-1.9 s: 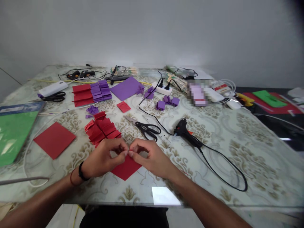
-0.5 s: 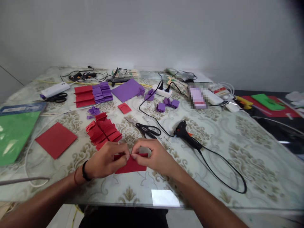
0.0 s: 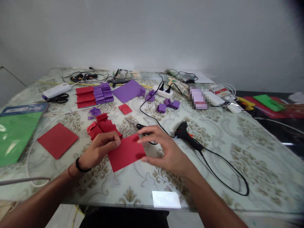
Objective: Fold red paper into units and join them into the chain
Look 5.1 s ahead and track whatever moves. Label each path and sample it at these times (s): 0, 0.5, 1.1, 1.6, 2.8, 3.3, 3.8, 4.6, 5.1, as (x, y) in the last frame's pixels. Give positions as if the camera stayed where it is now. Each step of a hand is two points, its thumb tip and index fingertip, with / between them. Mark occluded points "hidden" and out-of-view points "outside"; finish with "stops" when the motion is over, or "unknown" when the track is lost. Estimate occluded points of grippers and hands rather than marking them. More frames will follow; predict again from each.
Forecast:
red paper sheet: (126, 153) (130, 148) (137, 149) (133, 147) (135, 158) (134, 158) (129, 165) stops
left hand: (120, 140)/(114, 149) (123, 138)/(127, 136) (128, 146)/(133, 146) (124, 141)/(121, 142) (128, 147)/(133, 139) (129, 147)/(130, 145) unknown
right hand: (141, 157)/(139, 143) (141, 150)/(138, 152) (144, 148)/(142, 148) (138, 142)/(135, 145) (137, 147)/(132, 140) (136, 146)/(134, 143) (132, 152)/(132, 147) (130, 151)/(131, 154) (132, 153)/(133, 155)

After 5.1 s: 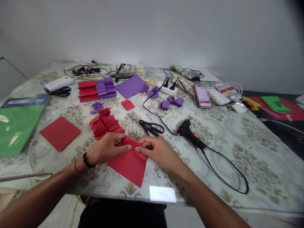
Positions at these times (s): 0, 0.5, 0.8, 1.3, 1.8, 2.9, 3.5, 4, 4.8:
red paper sheet: (129, 160) (127, 154) (129, 157) (131, 167) (130, 168) (129, 156) (128, 148) (127, 151) (128, 159)
right hand: (135, 149)/(135, 150) (138, 145)/(138, 149) (135, 146)/(135, 149) (132, 148)/(133, 152) (132, 146)/(134, 152) (133, 151)/(147, 155) (137, 143)/(141, 148) (138, 140)/(139, 147) (138, 145)/(141, 151)

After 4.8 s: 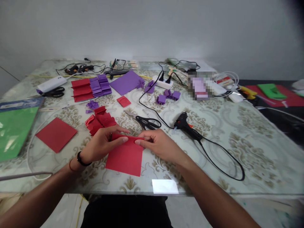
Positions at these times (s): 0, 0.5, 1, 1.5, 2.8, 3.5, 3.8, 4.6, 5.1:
red paper sheet: (125, 155) (126, 156) (129, 158) (129, 162) (122, 153) (132, 159) (133, 159) (132, 146) (129, 138)
left hand: (127, 138)/(128, 134) (128, 137)/(128, 139) (129, 143)/(132, 140) (128, 137)/(128, 144) (119, 132)/(118, 137) (126, 137)/(124, 143) (126, 137)/(128, 140) (127, 136)/(126, 135) (122, 130)/(119, 125)
right hand: (135, 141)/(138, 147) (136, 141)/(137, 146) (133, 142)/(133, 143) (134, 141)/(136, 146) (147, 135)/(149, 134) (138, 140)/(140, 142) (137, 139)/(140, 141) (137, 134)/(144, 136) (139, 145)/(131, 140)

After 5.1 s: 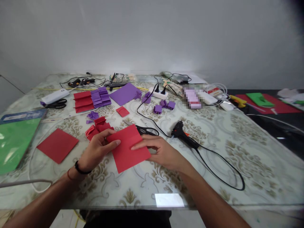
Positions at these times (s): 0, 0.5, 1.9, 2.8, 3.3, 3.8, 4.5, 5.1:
red paper sheet: (128, 148) (129, 157) (125, 150) (123, 146) (126, 152) (128, 156) (128, 159) (126, 155)
right hand: (138, 155)/(130, 150) (133, 156)/(136, 156) (124, 156)/(131, 159) (127, 155)/(133, 159) (128, 151)/(130, 155) (129, 148)/(128, 151) (131, 144)/(143, 155) (131, 146)/(135, 154)

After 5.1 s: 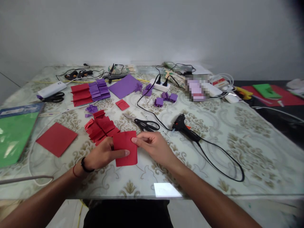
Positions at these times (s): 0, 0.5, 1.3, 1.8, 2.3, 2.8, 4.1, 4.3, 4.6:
red paper sheet: (125, 148) (126, 150) (122, 141) (121, 138) (123, 141) (124, 147) (128, 160) (129, 156) (130, 158)
left hand: (131, 153)/(127, 155) (132, 154)/(129, 154) (127, 144)/(122, 148) (127, 143)/(123, 147) (127, 144)/(123, 149) (125, 137)/(119, 146) (129, 146)/(128, 152) (127, 142)/(126, 149) (129, 143)/(129, 148)
right hand: (130, 140)/(135, 147) (132, 137)/(136, 144) (127, 146)/(134, 152) (126, 147)/(134, 153) (128, 143)/(138, 150) (127, 145)/(137, 151) (130, 142)/(135, 149) (131, 142)/(134, 147) (131, 144)/(134, 148)

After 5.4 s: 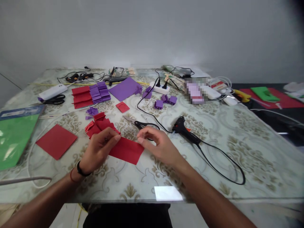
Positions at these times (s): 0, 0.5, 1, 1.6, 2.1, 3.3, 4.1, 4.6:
red paper sheet: (125, 149) (130, 162) (126, 153) (127, 159) (129, 152) (128, 160) stops
left hand: (119, 135)/(116, 143) (129, 147)/(129, 152) (123, 140)/(122, 144) (126, 145)/(127, 147) (126, 142)/(127, 144) (119, 140)/(111, 145) (117, 139)/(114, 139) (118, 137)/(122, 136)
right hand: (139, 138)/(139, 139) (133, 150)/(134, 153) (141, 139)/(140, 139) (140, 149)/(140, 150) (136, 145)/(136, 146) (135, 151)/(136, 154) stops

